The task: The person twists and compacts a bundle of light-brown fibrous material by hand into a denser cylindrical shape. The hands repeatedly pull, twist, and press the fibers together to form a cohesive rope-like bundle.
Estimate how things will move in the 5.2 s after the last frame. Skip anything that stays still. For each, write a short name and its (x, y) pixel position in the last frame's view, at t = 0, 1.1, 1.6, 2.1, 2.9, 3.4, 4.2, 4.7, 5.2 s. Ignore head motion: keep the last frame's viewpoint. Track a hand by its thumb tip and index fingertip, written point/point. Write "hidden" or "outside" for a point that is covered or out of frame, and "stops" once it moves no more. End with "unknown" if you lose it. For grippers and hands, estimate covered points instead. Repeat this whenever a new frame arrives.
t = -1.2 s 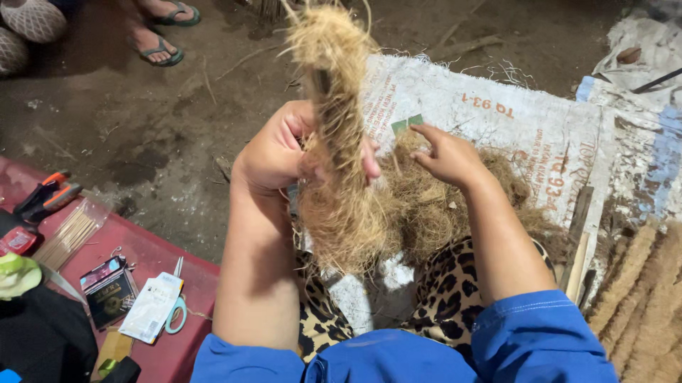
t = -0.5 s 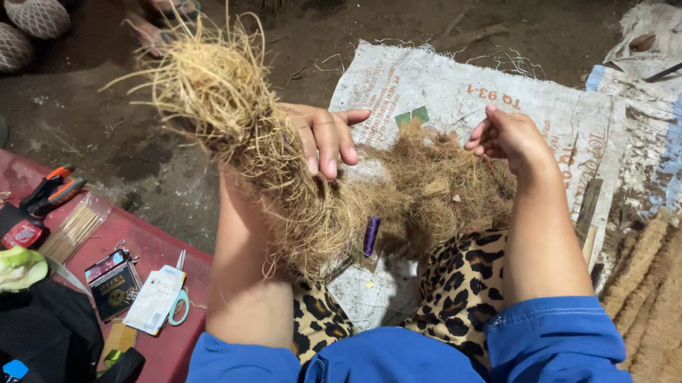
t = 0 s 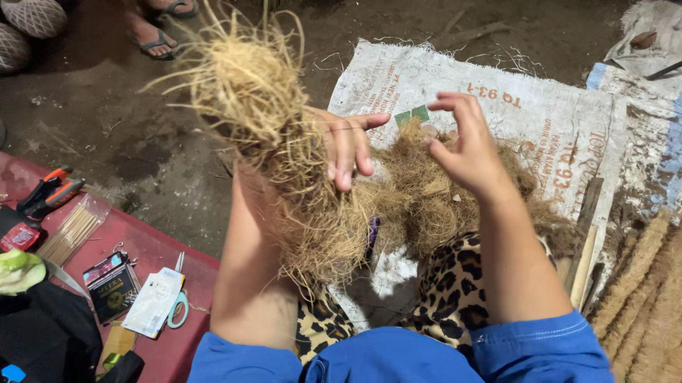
stick wrapped in light-brown coconut fiber: (290, 165) (400, 142) (361, 152) (335, 159) (387, 115) (392, 94) (396, 83) (394, 77) (401, 80)
left hand: (280, 149)/(317, 176) (374, 178)/(403, 127) (330, 181)/(397, 136) (342, 147)/(384, 145) (377, 145)/(380, 110) (387, 121)/(371, 100) (406, 102)/(373, 83) (405, 108)/(364, 97) (405, 130)/(388, 107)
right hand: (432, 137)/(432, 108) (419, 146)/(400, 136) (456, 118)/(456, 129) (431, 133)/(404, 139) (596, 81)/(571, 112) (609, 18)/(595, 56) (398, 180)/(398, 176) (454, 149)/(440, 156) (468, 120)/(457, 136)

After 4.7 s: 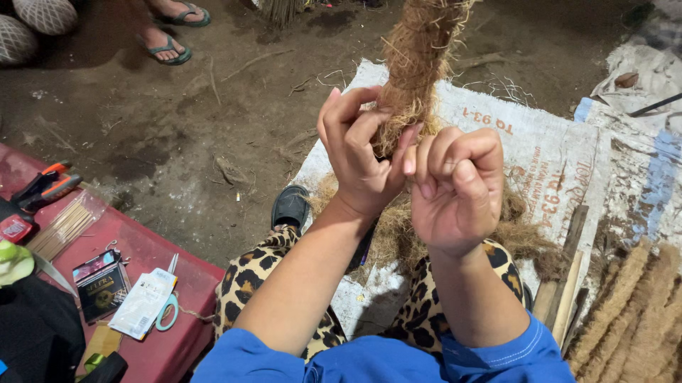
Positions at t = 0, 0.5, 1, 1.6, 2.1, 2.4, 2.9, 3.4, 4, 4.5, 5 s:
stick wrapped in light-brown coconut fiber: (411, 96) (418, 99) (423, 101) (413, 102) (429, 103) (433, 105) (449, 111) (460, 112) (423, 89) (335, 93) (338, 120)
left hand: (419, 125)/(383, 112) (418, 146)/(404, 122) (423, 119)/(396, 73) (417, 126)/(419, 95) (437, 131)/(417, 93) (438, 132)/(416, 95) (443, 144)/(425, 93) (424, 138)/(423, 99) (393, 109)/(416, 82) (304, 86)/(317, 52) (315, 84)/(371, 76)
right hand: (467, 166)/(452, 172) (481, 140)/(469, 154) (480, 137)/(470, 149) (503, 185)/(488, 193) (390, 226)/(394, 222) (364, 227)/(367, 216) (371, 225)/(376, 220) (355, 211)/(350, 199) (345, 244)/(353, 234) (404, 169)/(388, 182) (435, 152)/(426, 117)

